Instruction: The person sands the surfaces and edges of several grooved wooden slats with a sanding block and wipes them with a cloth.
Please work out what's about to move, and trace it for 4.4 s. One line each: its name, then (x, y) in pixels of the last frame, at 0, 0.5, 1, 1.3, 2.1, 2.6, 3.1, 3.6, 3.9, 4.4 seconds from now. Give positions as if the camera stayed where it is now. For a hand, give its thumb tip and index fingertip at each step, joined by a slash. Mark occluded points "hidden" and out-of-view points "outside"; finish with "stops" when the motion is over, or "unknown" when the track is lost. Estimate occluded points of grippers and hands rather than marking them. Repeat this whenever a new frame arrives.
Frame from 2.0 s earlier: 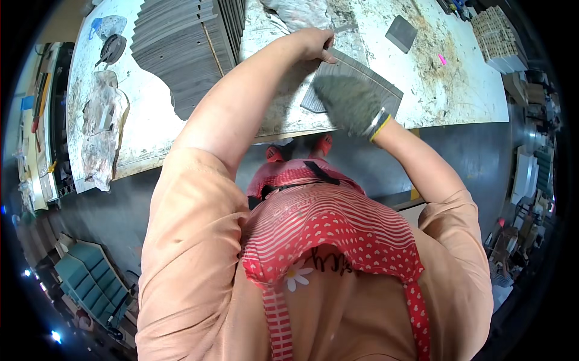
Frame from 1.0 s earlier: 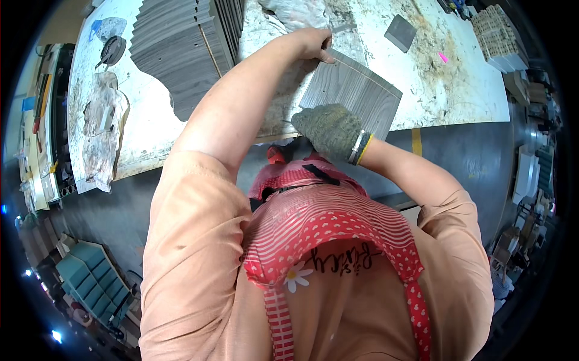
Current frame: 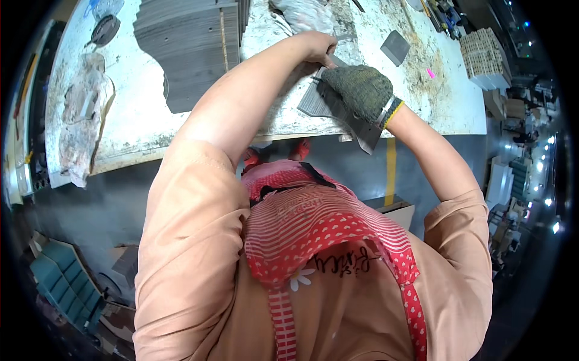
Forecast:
grey wood-grain grooved panel: (329, 97) (343, 87) (344, 98) (330, 78) (350, 78) (352, 71) (329, 75) (314, 109) (314, 105) (327, 104)
thin metal scraper blade: (318, 79) (308, 117) (376, 120) (357, 111) (400, 67) (374, 78) (352, 87) (337, 94) (329, 90) (274, 124)
left hand: (332, 67)/(327, 50) (337, 69)/(328, 50) (318, 87)/(315, 67) (308, 73)/(303, 45) (377, 23)/(382, 35) (372, 18)/(379, 34) (310, 13)/(325, 24) (301, 71)/(299, 58) (301, 76)/(299, 55) (303, 79)/(296, 55)
right hand: (334, 86)/(332, 80) (327, 122)/(324, 108) (378, 126)/(376, 122) (365, 112)/(361, 101) (400, 81)/(401, 68) (354, 136)/(353, 119) (350, 128)/(348, 113) (343, 102)/(343, 93) (340, 94)/(341, 84) (284, 147)/(286, 124)

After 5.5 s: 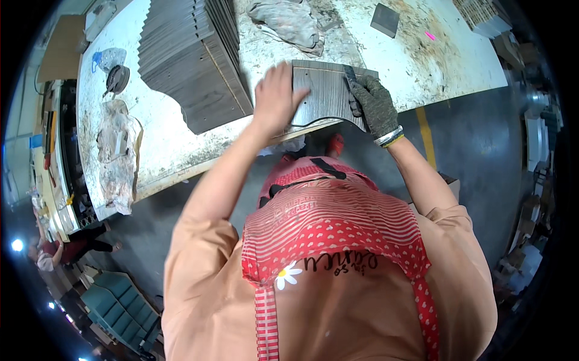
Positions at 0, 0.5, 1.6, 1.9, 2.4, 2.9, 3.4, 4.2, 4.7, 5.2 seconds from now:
grey wood-grain grooved panel: (326, 94) (333, 96) (332, 73) (276, 91) (205, 100) (203, 98) (219, 98) (207, 97) stops
thin metal scraper blade: (351, 79) (387, 49) (393, 19) stops
light grey sanding block: (120, 143) (120, 143) (120, 143) (120, 143) (120, 143) (120, 143) (123, 143) (132, 98) (167, 75) (162, 78)
left hand: (306, 90)/(287, 61) (302, 127)/(281, 94) (294, 95)/(266, 76) (224, 106)/(214, 93) (162, 89)/(158, 78) (166, 88)/(155, 82) (124, 143)/(114, 139) (147, 97)/(129, 79) (173, 88)/(157, 63) (168, 87)/(153, 65)
right hand: (352, 84)/(348, 84) (388, 51)/(386, 55) (366, 58)/(358, 48) (324, 83)/(319, 72) (247, 108)/(257, 97) (240, 98)/(250, 80) (242, 94)/(245, 63) (224, 85)/(250, 45) (222, 88)/(244, 48) (223, 87)/(245, 48)

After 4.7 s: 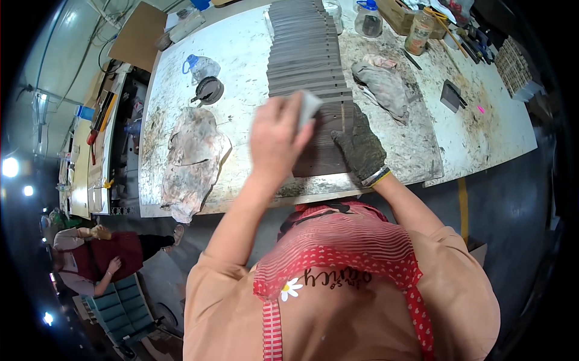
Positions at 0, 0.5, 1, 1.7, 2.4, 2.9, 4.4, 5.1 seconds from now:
light grey sanding block: (308, 108) (300, 109) (278, 113) (254, 112) (315, 95) (274, 95) (198, 147) (198, 147)
left hand: (303, 121)/(296, 94) (298, 118)/(288, 93) (283, 121)/(276, 95) (263, 116)/(254, 92) (306, 104)/(299, 81) (272, 105)/(267, 86) (281, 97)/(302, 92) (260, 65)/(286, 62)
right hand: (333, 134)/(354, 104) (335, 133)/(356, 104) (334, 134)/(355, 104) (333, 135)/(352, 105) (332, 138)/(351, 108) (336, 139)/(354, 106) (369, 67)/(354, 68) (377, 39)/(369, 39)

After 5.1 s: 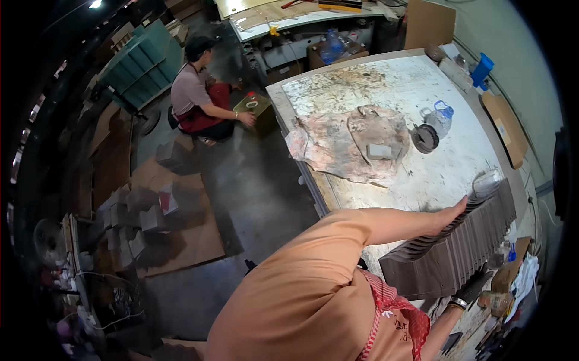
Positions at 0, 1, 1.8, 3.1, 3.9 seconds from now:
left hand: (466, 196)/(464, 208) (473, 210)/(467, 229) (468, 195)/(467, 211) (465, 194)/(462, 184) (285, 96)/(266, 85)
right hand: (489, 271)/(487, 262) (446, 308)/(458, 299) (506, 256)/(501, 251) (507, 222)/(507, 221) (509, 217)/(509, 218)

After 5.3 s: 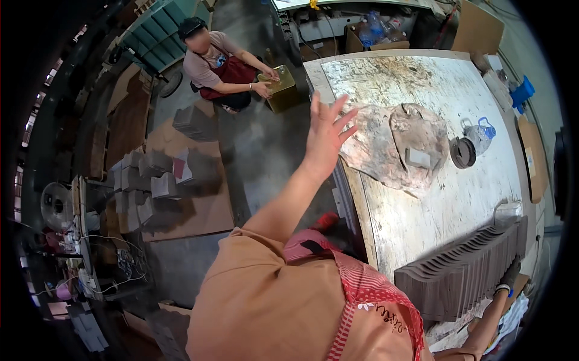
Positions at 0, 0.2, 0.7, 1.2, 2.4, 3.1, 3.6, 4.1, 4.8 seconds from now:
left hand: (324, 99)/(321, 90) (305, 72)/(318, 68) (342, 284)/(356, 280) (290, 223)/(297, 217) (114, 85)/(127, 88) outside (275, 35)/(281, 38) (312, 18)/(323, 19) (448, 17)/(451, 23)

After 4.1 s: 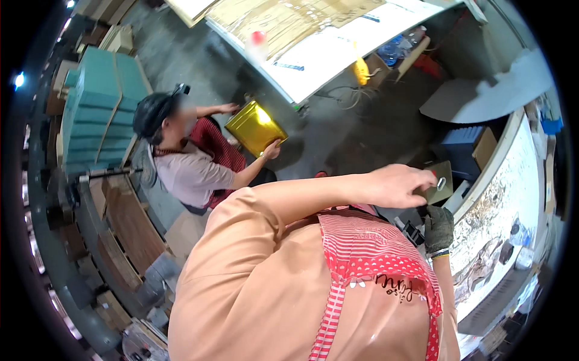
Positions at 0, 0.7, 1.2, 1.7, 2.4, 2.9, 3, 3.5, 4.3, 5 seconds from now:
blue flip-top drinking bottle: (551, 127) (551, 127) (551, 127) (554, 129) (546, 121) (542, 117) (543, 131) (544, 118) (552, 202) hidden
left hand: (422, 200)/(430, 186) (553, 181)/(550, 183) unknown
right hand: (429, 216)/(430, 206) (478, 250)/(488, 243) (465, 268)/(474, 270) (461, 281)/(467, 285) (494, 229)/(498, 234) (481, 237)/(485, 242) (479, 239)/(482, 244) (481, 230)/(486, 237) (465, 230)/(466, 240) (468, 227)/(467, 239)

